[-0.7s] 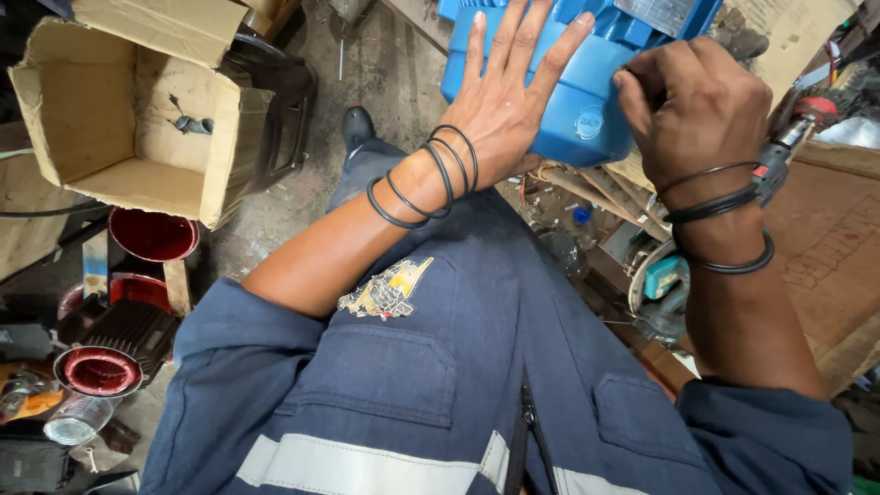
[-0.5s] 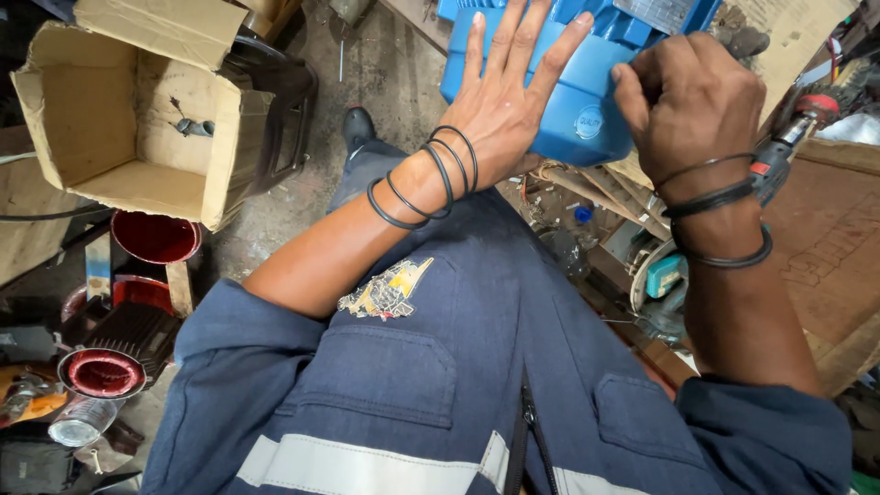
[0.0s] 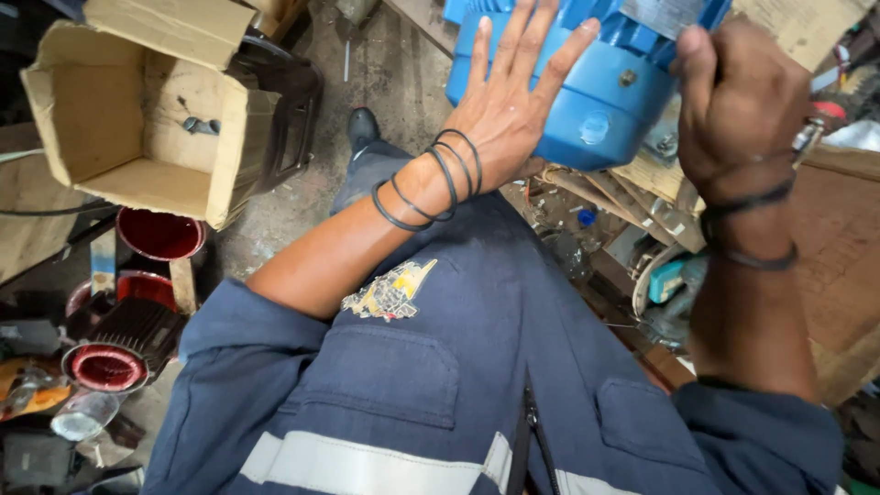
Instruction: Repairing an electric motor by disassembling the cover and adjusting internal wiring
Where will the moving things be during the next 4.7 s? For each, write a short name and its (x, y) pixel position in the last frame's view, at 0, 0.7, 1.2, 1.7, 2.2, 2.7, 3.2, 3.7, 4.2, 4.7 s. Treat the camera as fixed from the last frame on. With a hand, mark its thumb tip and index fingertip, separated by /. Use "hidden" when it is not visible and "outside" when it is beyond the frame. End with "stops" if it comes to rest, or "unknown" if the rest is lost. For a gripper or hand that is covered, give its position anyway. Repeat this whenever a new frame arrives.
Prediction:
brass-coloured hex bolt: (627, 78) (623, 74) (621, 71) (627, 61) (635, 65) (644, 68) (653, 72) stops
left hand: (545, 140)/(586, 23) (585, 143)/(596, 22) (641, 82)/(640, 68) (641, 70)/(645, 60) (653, 68)/(649, 66) (655, 70)/(648, 63) (710, 177)/(730, 167) (709, 216)/(719, 209) (681, 204)/(685, 187) (676, 204)/(676, 189)
right hand: (679, 31)/(685, 64) (621, 52)/(636, 58) (699, 150)/(702, 146) (676, 128)/(676, 135) (685, 133)/(690, 135) (661, 131)/(670, 133) (692, 145)/(697, 138) (658, 211)/(653, 203) (688, 208)/(687, 196) (684, 209)/(683, 200)

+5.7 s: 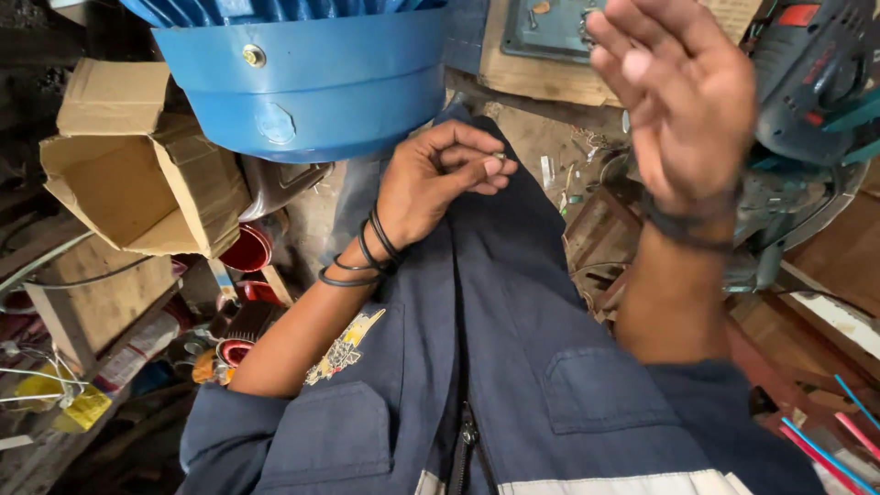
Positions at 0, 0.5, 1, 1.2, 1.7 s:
small metal bolt: (500, 157) (519, 164) (515, 158) stops
flat metal washer: (619, 119) (679, 91) (662, 94) (664, 93) (669, 119)
left hand: (491, 166)/(496, 151) (509, 172)/(516, 159) (504, 166)/(510, 153) stops
right hand: (637, 57)/(649, 1) (715, 116)/(692, 46) (668, 114)/(672, 52) (667, 104)/(684, 74) (656, 132)/(703, 119)

